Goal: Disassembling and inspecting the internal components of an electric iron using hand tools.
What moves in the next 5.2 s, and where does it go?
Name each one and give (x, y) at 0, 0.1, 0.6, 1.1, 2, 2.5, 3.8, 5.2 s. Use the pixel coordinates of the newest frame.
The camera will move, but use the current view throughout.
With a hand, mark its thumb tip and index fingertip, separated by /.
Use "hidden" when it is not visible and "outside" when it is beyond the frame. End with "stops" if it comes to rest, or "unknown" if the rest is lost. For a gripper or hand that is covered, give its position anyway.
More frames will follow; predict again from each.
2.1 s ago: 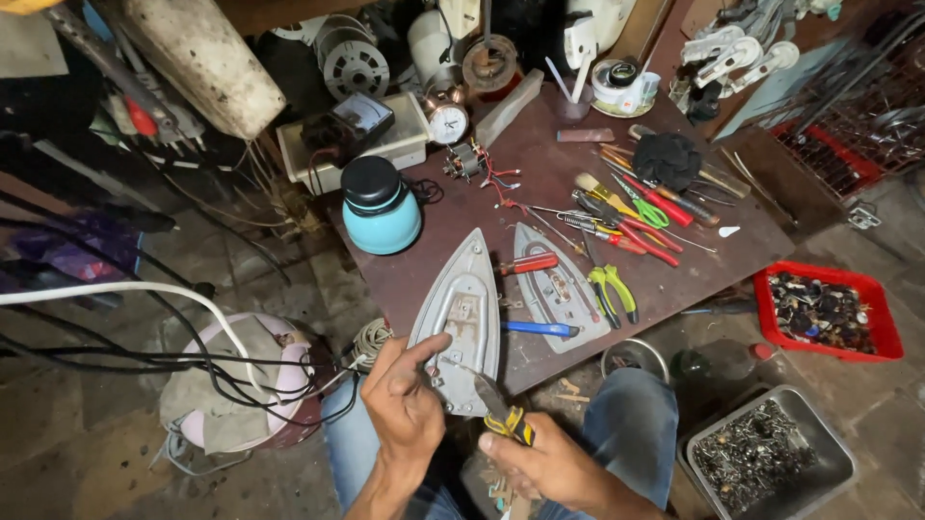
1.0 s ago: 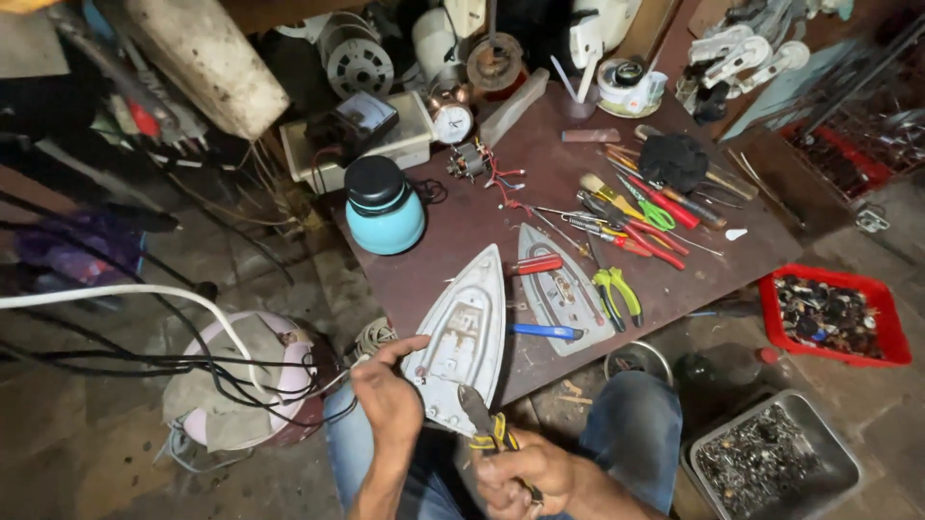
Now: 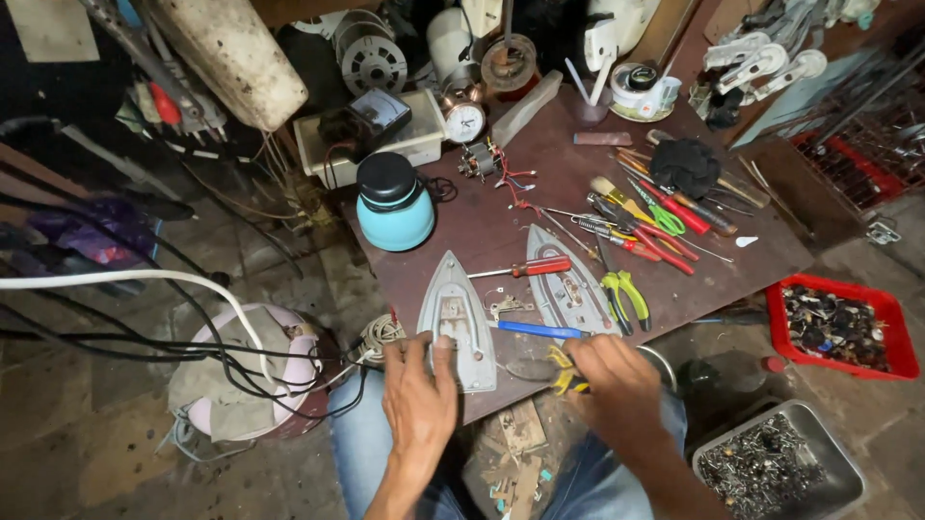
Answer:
yellow and black cutting pliers: (565, 371) (568, 372) (582, 365) (606, 362) (620, 354) (623, 355) (619, 354) (610, 352)
short white sleeved wire: (515, 374) (520, 382) (506, 375) (526, 369) (554, 381) (555, 379) (547, 384) (543, 385)
left hand: (439, 344)/(430, 336) (451, 354)/(434, 341) (484, 376)/(497, 364) (503, 388)/(512, 359) (540, 404)/(547, 388) (543, 403)/(546, 379) (544, 395)/(545, 402) (544, 391)/(538, 399)
right hand: (583, 367)/(570, 348) (574, 344)/(570, 343) (567, 397)/(580, 312) (559, 375)/(555, 344) (569, 376)/(568, 345) (570, 375)/(568, 342) (560, 377)/(565, 341) (557, 376)/(555, 353)

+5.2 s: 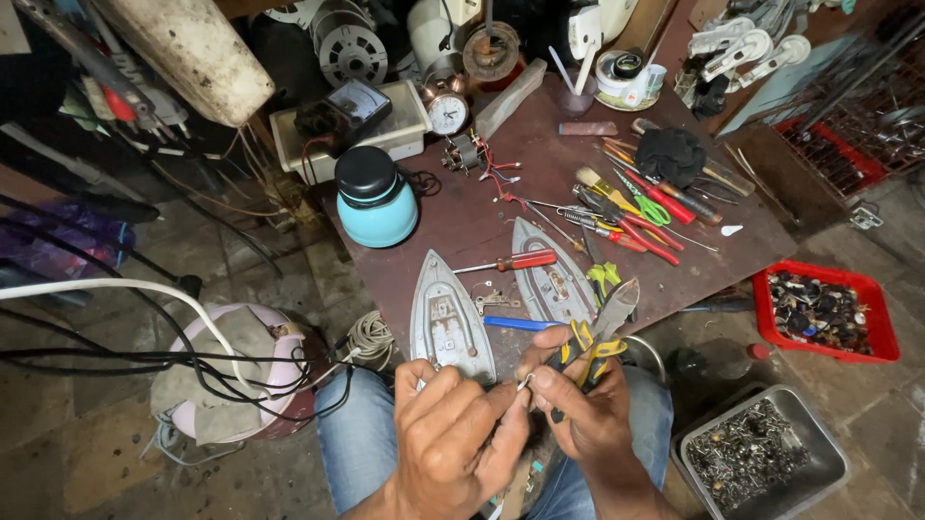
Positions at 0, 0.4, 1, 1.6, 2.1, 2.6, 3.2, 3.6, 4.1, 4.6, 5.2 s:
yellow and black cutting pliers: (591, 347) (563, 346) (553, 359) (545, 380) (551, 375) (550, 380) (541, 396) (535, 408) (540, 399) (553, 394) (594, 354)
short white sleeved wire: (523, 383) (507, 354) (491, 349) (501, 354) (513, 367) (518, 373) (505, 388) (496, 380) (505, 364) (512, 371) (515, 373)
left hand: (521, 392)/(515, 399) (506, 373)/(506, 379) (492, 361)/(492, 365) (506, 362)/(503, 368) (511, 384)/(517, 381) (526, 388)/(516, 380) (496, 398)/(493, 393) (475, 358)/(495, 378) (486, 350)/(492, 367) (501, 373)/(510, 363) (512, 379)/(507, 365)
right hand: (539, 372)/(537, 349) (544, 356)/(523, 338) (564, 374)/(520, 332) (522, 391)/(546, 314) (533, 383)/(556, 315) (532, 389)/(558, 321) (511, 400)/(517, 378) (507, 422)/(501, 424) (515, 412)/(497, 385) (526, 407)/(516, 349) (544, 381)/(539, 350)

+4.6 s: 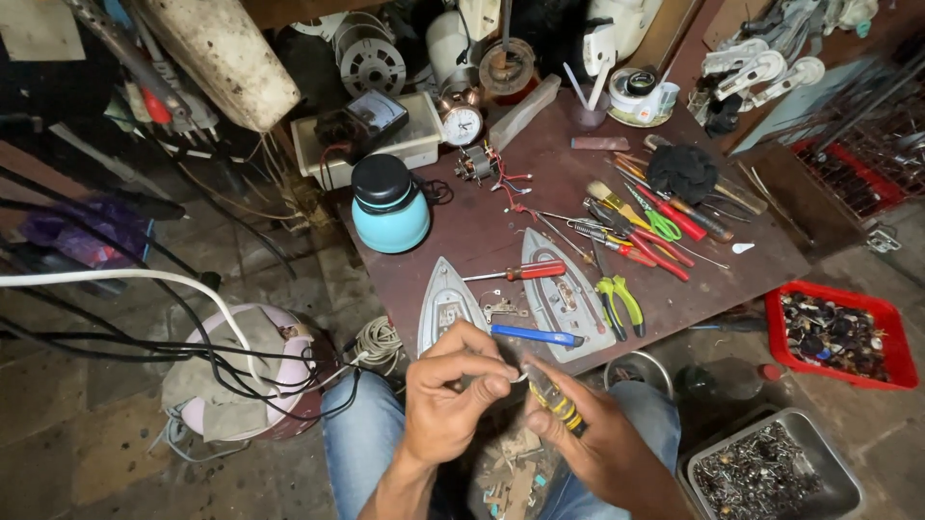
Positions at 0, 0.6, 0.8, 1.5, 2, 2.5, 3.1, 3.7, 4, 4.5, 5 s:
yellow and black cutting pliers: (558, 404) (599, 366) (610, 358) (609, 358) (615, 361) (619, 361) (623, 370) (623, 383) (652, 406) (645, 389) (640, 370)
short white sleeved wire: (517, 378) (521, 379) (525, 382) (533, 375) (539, 376) (540, 374) (542, 377) (554, 381) (568, 396) (567, 390) (571, 382)
left hand: (507, 379)/(516, 370) (517, 386)/(513, 372) (525, 388)/(520, 375) (519, 379)/(529, 376) (527, 380)/(536, 374) (527, 377)/(537, 377) (526, 379)/(541, 382) (546, 387)/(554, 373) (562, 385)/(570, 370) (548, 387)/(563, 383) (551, 378)/(560, 384)
right hand: (531, 416)/(522, 359) (549, 390)/(545, 359) (544, 383)/(555, 336) (551, 380)/(560, 334) (553, 383)/(570, 336) (569, 365)/(571, 346) (561, 384)/(576, 347) (560, 391)/(572, 350) (576, 404)/(597, 374) (581, 391)/(596, 364) (593, 375)/(593, 351)

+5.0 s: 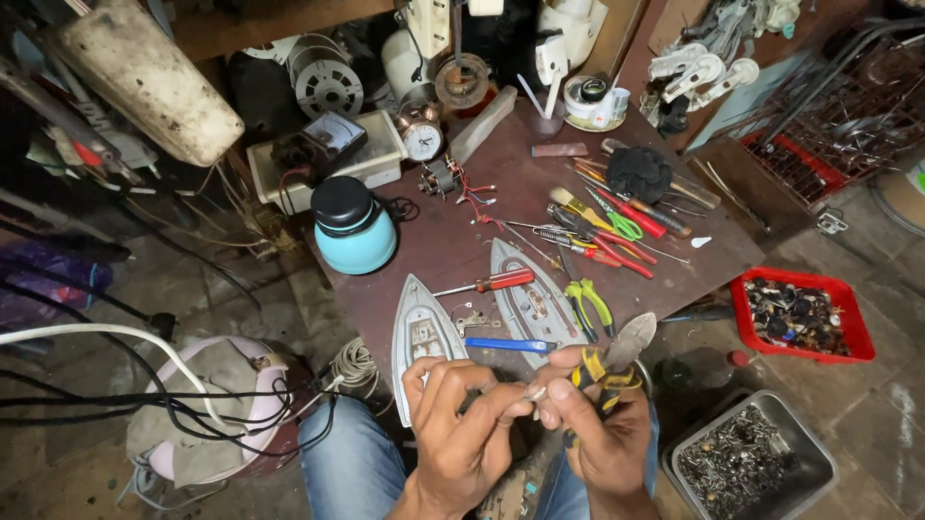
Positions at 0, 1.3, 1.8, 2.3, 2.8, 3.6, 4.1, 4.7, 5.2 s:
yellow and black cutting pliers: (603, 376) (604, 395) (549, 378) (542, 388) (542, 392) (557, 299) stops
short white sleeved wire: (536, 394) (530, 402) (512, 375) (492, 383) (491, 388) (396, 372) (404, 373) (396, 399) (473, 384)
small metal iron thermostat: (476, 319) (476, 319) (476, 319) (476, 319) (476, 319) (476, 319) (476, 319) (466, 325) (486, 368)
left hand: (513, 394)/(524, 399) (516, 391)/(524, 397) (495, 374)/(485, 390) (487, 385)/(490, 408) (492, 393)/(484, 414) (388, 385)/(387, 373) (404, 382)/(401, 371) (423, 372)/(417, 370) (485, 398)/(481, 367)
right hand: (558, 385)/(557, 361) (542, 405)/(555, 373) (528, 379)/(536, 324) (563, 404)/(544, 332) (565, 405)/(546, 339) (541, 307)/(572, 288) (502, 310)/(509, 293) (479, 326)/(475, 322) (499, 372)/(499, 367)

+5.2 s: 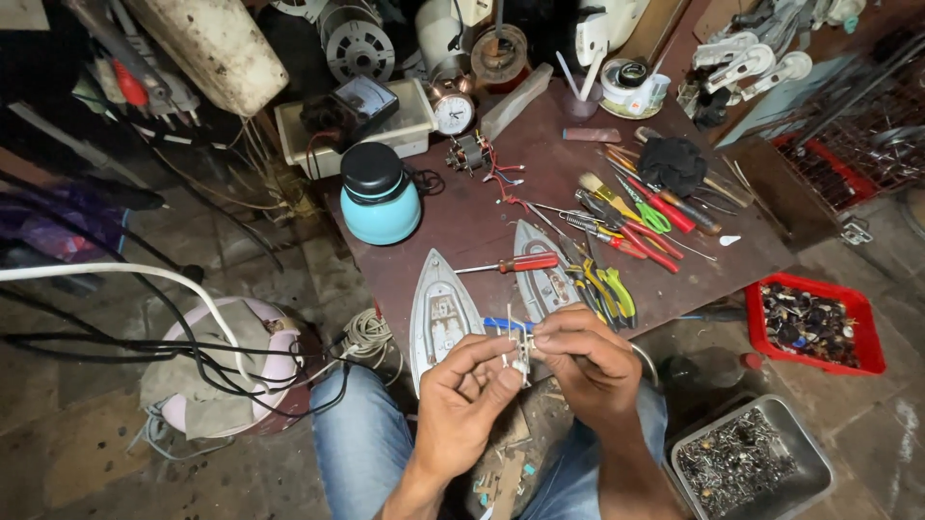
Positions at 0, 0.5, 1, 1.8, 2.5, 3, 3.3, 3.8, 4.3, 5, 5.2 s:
short white sleeved wire: (506, 361) (506, 363) (506, 362) (487, 362) hidden hidden hidden (543, 362) (547, 366) stops
left hand: (517, 376)/(514, 345) (526, 373)/(518, 343) (522, 374)/(515, 346) (499, 358)/(520, 352) (504, 358)/(509, 353) (507, 359)/(512, 337) (525, 366)/(509, 338) (529, 363)/(506, 339) (531, 367)/(508, 344) stops
right hand: (535, 351)/(537, 346) (534, 350)/(542, 341) (534, 361)/(546, 342) (538, 359)/(529, 348) (549, 354)/(536, 341) (547, 349)/(537, 335) (541, 350)/(535, 334) (539, 360)/(530, 340) (541, 362)/(533, 343) (539, 369)/(535, 348) (537, 371)/(535, 349)

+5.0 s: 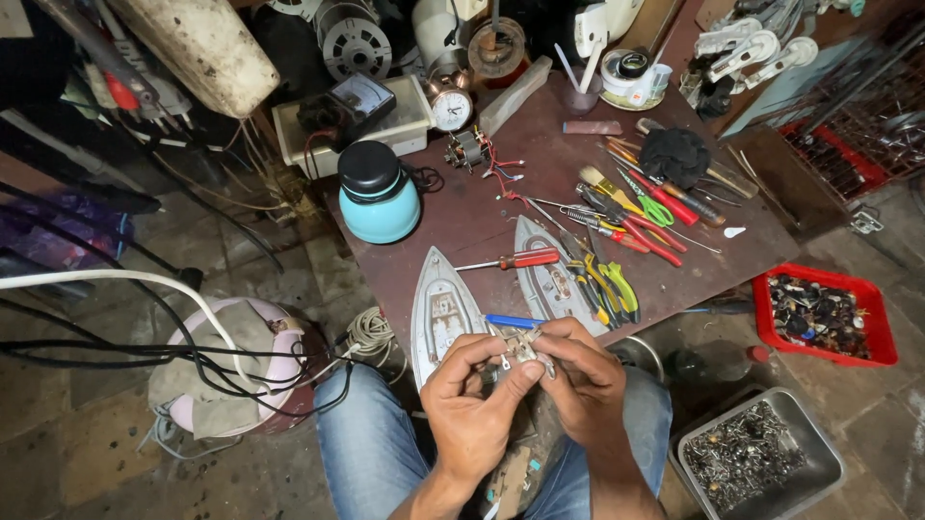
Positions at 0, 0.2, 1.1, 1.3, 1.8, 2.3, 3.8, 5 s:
small metal iron thermostat: (520, 348) (520, 349) (517, 340) (510, 328) (466, 331) (445, 326) hidden (459, 309)
left hand: (533, 366)/(508, 347) (534, 368)/(510, 349) (530, 356)/(509, 333) (522, 347)/(503, 323) (471, 328)/(481, 315) (443, 335)/(443, 322) unknown
right hand: (538, 365)/(534, 344) (537, 368)/(535, 345) (570, 349)/(557, 327) (572, 337)/(568, 315) (568, 340)/(567, 327) (562, 342)/(561, 334) (682, 385)/(679, 389) (659, 307)/(665, 293)

